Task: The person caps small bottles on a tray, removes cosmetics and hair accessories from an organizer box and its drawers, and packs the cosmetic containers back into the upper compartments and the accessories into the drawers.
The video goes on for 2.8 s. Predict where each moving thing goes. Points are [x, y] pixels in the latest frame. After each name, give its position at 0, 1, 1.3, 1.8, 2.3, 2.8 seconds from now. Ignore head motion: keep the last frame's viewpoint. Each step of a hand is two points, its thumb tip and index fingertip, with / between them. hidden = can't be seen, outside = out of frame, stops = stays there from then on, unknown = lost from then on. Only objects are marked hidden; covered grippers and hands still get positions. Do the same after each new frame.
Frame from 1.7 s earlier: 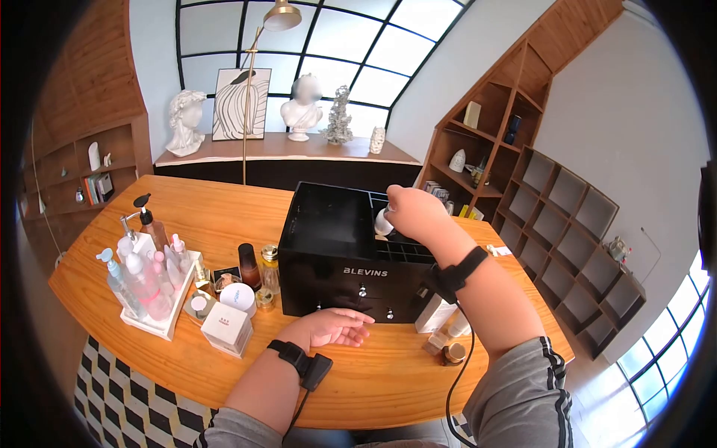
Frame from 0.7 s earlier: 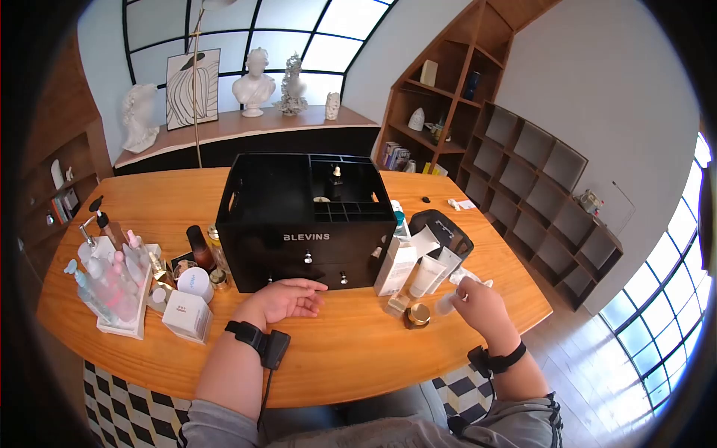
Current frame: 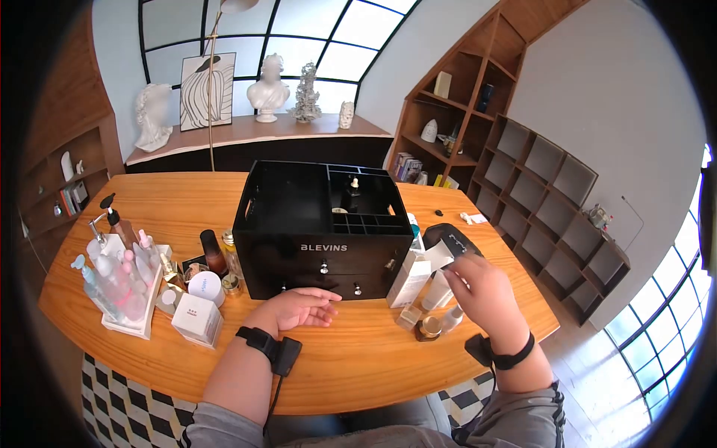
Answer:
small dark dropper bottle: [353, 193] [359, 198] [374, 184] [458, 324] [447, 337] [449, 337]
right hand: [451, 273]/[457, 276] [365, 193]/[365, 195] [400, 177]/[397, 170] [473, 312]/[471, 306] [458, 325]/[457, 320] [461, 320]/[460, 315]

